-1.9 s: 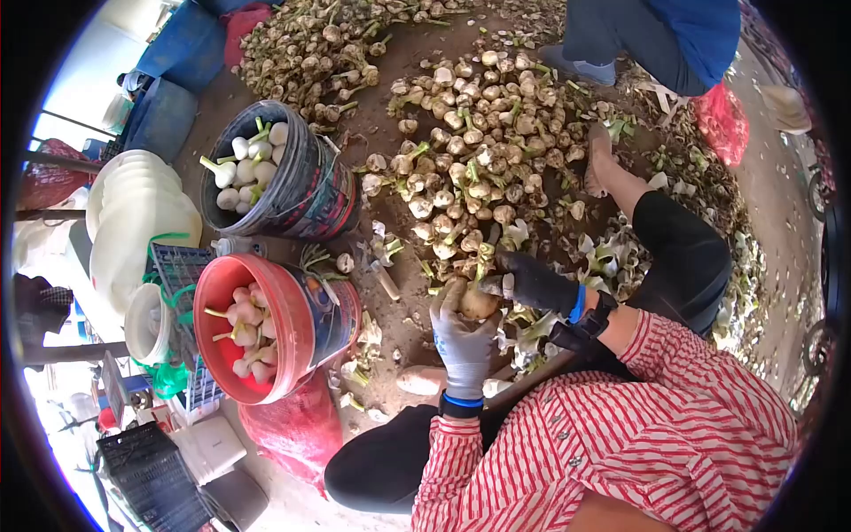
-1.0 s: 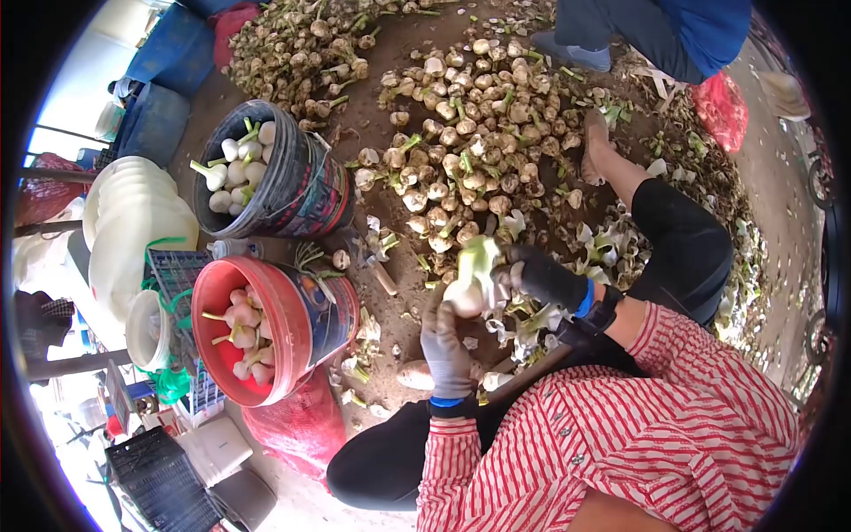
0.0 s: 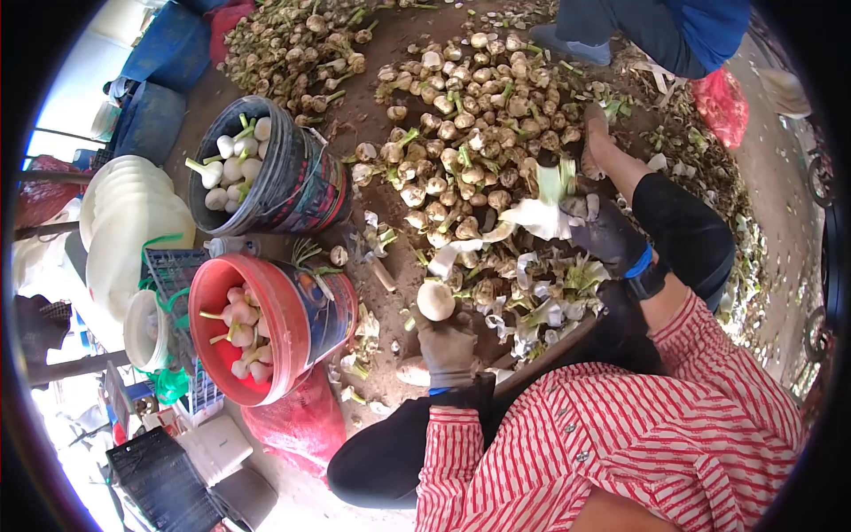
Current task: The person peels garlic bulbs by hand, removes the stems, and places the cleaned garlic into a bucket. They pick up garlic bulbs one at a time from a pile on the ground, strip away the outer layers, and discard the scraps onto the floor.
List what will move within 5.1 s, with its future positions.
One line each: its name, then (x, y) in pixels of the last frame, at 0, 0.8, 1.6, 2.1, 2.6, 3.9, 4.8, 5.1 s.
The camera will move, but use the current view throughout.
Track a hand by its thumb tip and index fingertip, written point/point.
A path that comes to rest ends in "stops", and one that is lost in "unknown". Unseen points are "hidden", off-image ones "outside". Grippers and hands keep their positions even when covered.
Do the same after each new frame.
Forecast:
garlic bulb with green stem: hidden hidden (479, 298) (478, 299) (474, 299) (478, 303) (483, 294) (459, 313)
left hand: (416, 306)/(433, 290) (439, 280)/(438, 266) (474, 310)/(466, 276) (454, 307)/(461, 271) (496, 307)/(457, 279) (498, 306)/(483, 288) (491, 318)/(469, 274) (436, 306)/(457, 278)
right hand: (589, 217)/(563, 194) (490, 208)/(493, 203) (498, 279)/(486, 268) (480, 282)/(474, 271) (490, 284)/(483, 277) (500, 287)/(485, 269) (524, 252)/(507, 249) (548, 259)/(520, 253)

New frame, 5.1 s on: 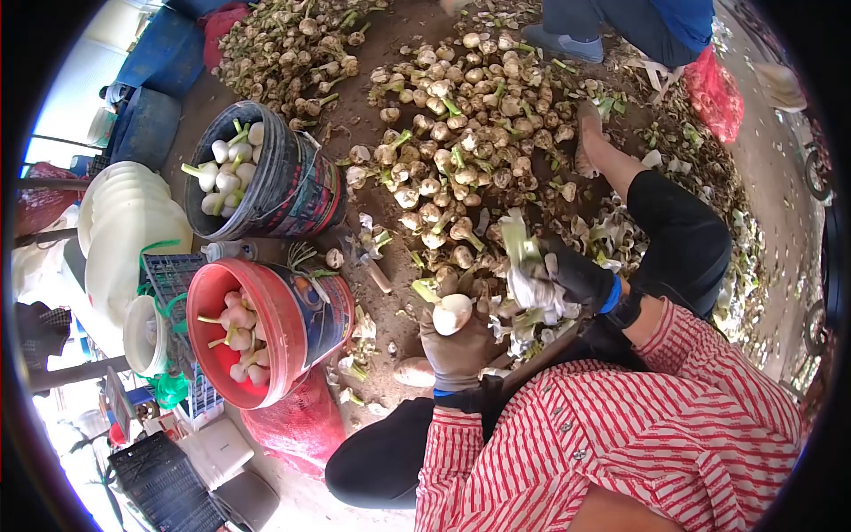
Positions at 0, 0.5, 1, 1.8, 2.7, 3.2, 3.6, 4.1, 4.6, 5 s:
garlic bulb with green stem: (452, 314) (463, 320) (315, 236) hidden hidden hidden hidden hidden hidden hidden
garlic bulb with green stem: hidden hidden hidden (463, 262) (467, 294) (462, 288) (470, 297) (464, 296) (463, 300) (435, 321)
left hand: (429, 307)/(450, 279) (441, 301)/(473, 289) (292, 259)/(316, 227) (477, 272)/(456, 252) (440, 301)/(468, 286) (460, 295)/(454, 279) (479, 309)/(459, 273) (447, 299)/(463, 285) (436, 295)/(450, 291) (419, 306)/(435, 298)
right hand: (540, 258)/(512, 253) (494, 313)/(478, 292) (557, 274)/(548, 255) (473, 248)/(468, 239) (486, 285)/(478, 273) (496, 286)/(484, 285) (511, 270)/(487, 246) (487, 306)/(480, 281) (485, 305)/(481, 274) (536, 323)/(516, 309)

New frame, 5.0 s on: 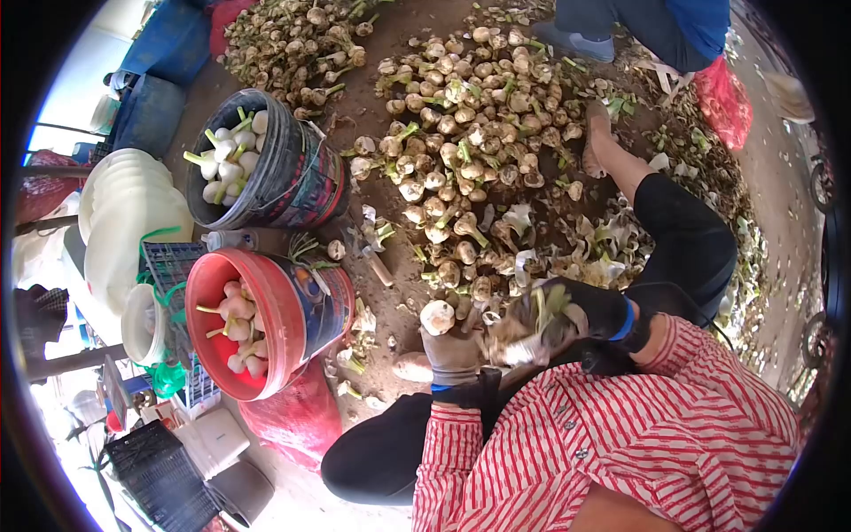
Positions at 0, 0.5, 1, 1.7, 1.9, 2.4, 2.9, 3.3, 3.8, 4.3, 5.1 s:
garlic bulb with green stem: (437, 318) (478, 302) (476, 298) (461, 309) (472, 299) (318, 296) hidden hidden hidden hidden hidden
garlic bulb with green stem: hidden hidden hidden hidden hidden hidden (512, 223) (471, 286) (465, 308) (445, 313) (456, 303)
left hand: (421, 302)/(438, 294) (456, 294)/(464, 283) (457, 290)/(467, 280) (450, 296)/(464, 283) (495, 298)/(475, 272) (343, 300)/(335, 279) (496, 270)/(467, 255) (488, 293)/(458, 273) (486, 313)/(458, 296) (419, 311)/(466, 296) (474, 316)/(447, 291)
right hand: (541, 325)/(521, 309) (509, 303)/(485, 276) (492, 284)/(470, 266) (507, 304)/(493, 301) (496, 287)/(484, 273) (533, 251)/(528, 240) (514, 239)/(507, 220) (480, 276)/(473, 258) (470, 295)/(474, 287) (478, 289)/(466, 282) (471, 293)/(469, 285)

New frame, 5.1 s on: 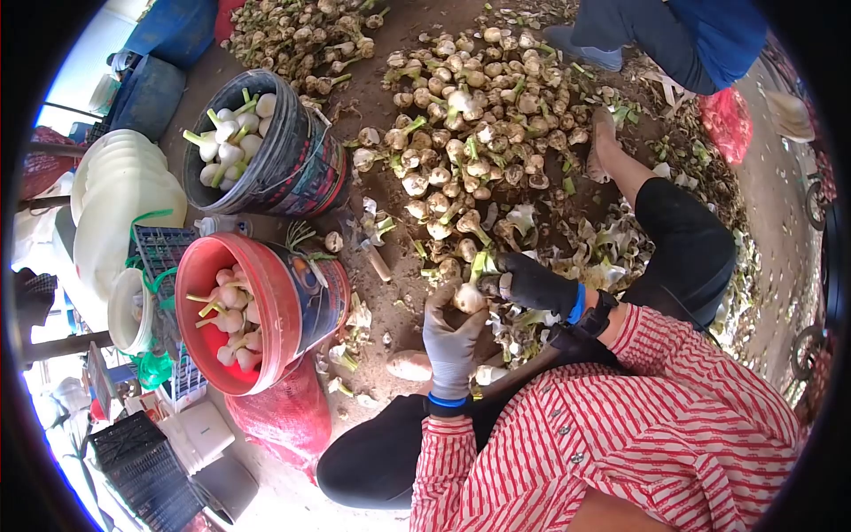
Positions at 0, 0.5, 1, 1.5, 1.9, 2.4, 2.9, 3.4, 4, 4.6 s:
garlic bulb with green stem: (469, 298) (464, 282) (464, 306) (470, 301) (469, 297) (471, 306) (447, 317) (218, 325) hidden hidden
large garlic bulb with green stem: (468, 221) (468, 221) (468, 221) (468, 221) (468, 221) (468, 221) (468, 221) (468, 221) (464, 247) (457, 288)
left hand: (484, 312)/(457, 286) (445, 294)/(469, 279) (468, 323)/(463, 283) (491, 309)/(464, 280) (486, 312)/(461, 272) (483, 316)/(468, 275) (440, 304)/(456, 298) (287, 341)/(298, 301) (436, 283)/(447, 270) (473, 305)/(438, 268)
right hand: (481, 288)/(479, 281) (486, 277)/(481, 257) (515, 240)/(502, 233) (492, 293)/(485, 279) (488, 286)/(487, 280) (484, 288)/(478, 285) (513, 276)/(499, 291) (504, 244)/(501, 225) (484, 228)/(491, 222) (481, 274)/(453, 257)

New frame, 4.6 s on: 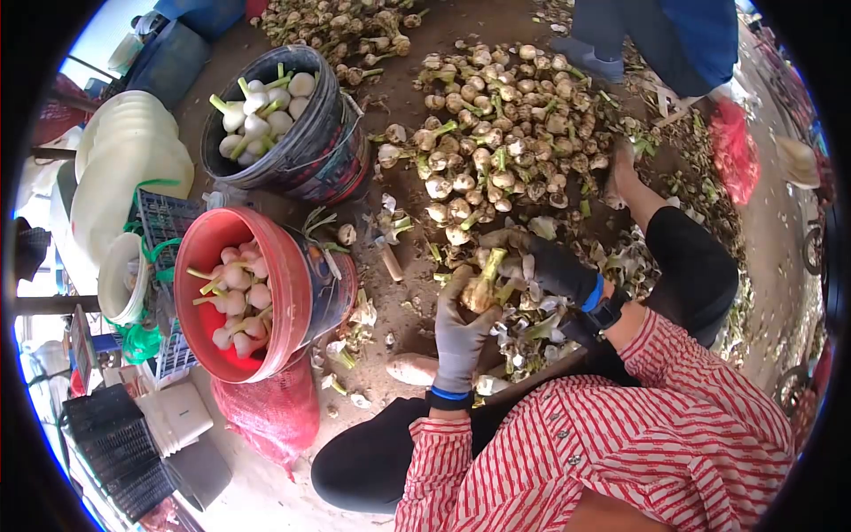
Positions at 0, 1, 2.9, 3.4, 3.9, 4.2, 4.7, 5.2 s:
large garlic bulb with green stem: (479, 294) (489, 298) (462, 322) (453, 320) (444, 318) (482, 320) (287, 186) (238, 122)
left hand: (500, 311)/(467, 272) (456, 299)/(498, 283) (472, 316)/(481, 309) (443, 317)/(465, 311) (435, 310)/(459, 306) (476, 308)/(485, 297) (302, 209)/(336, 182) (507, 277)/(477, 252)
right hand: (511, 281)/(485, 262) (515, 288)/(510, 262) (565, 355)/(545, 355) (543, 354)/(535, 350) (515, 398)/(494, 388) (504, 319)/(493, 294) (552, 263)/(542, 248) (510, 251)/(501, 254)

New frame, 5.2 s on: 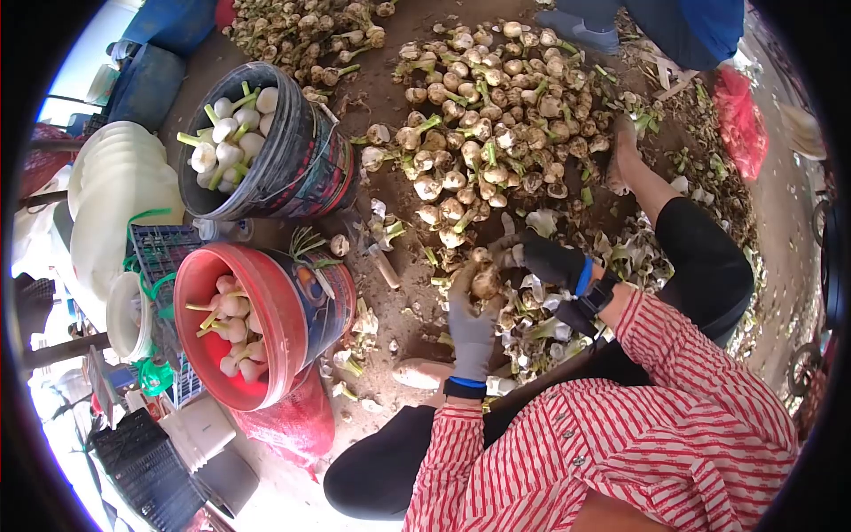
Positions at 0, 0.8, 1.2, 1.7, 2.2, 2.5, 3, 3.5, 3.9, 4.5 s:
garlic bulb with green stem: (487, 281) (483, 329) (485, 319) (471, 332) (466, 319) (419, 316) hidden hidden hidden hidden
left hand: (500, 291)/(467, 266) (458, 335)/(484, 312) (460, 330)/(466, 303) (485, 329)/(492, 318) (439, 320)/(457, 310) (388, 322)/(405, 308) (460, 315)/(465, 297) (516, 320)/(486, 294) (522, 325)/(491, 303) (463, 312)/(501, 317)
right hand: (503, 261)/(495, 264) (516, 296)/(498, 279) (513, 301)/(501, 288) (525, 309)/(518, 314) (622, 261)/(552, 258) (577, 252)/(572, 238) (544, 263)/(537, 258) (533, 293)/(521, 267) (515, 307)/(502, 298) (515, 311)/(507, 290)

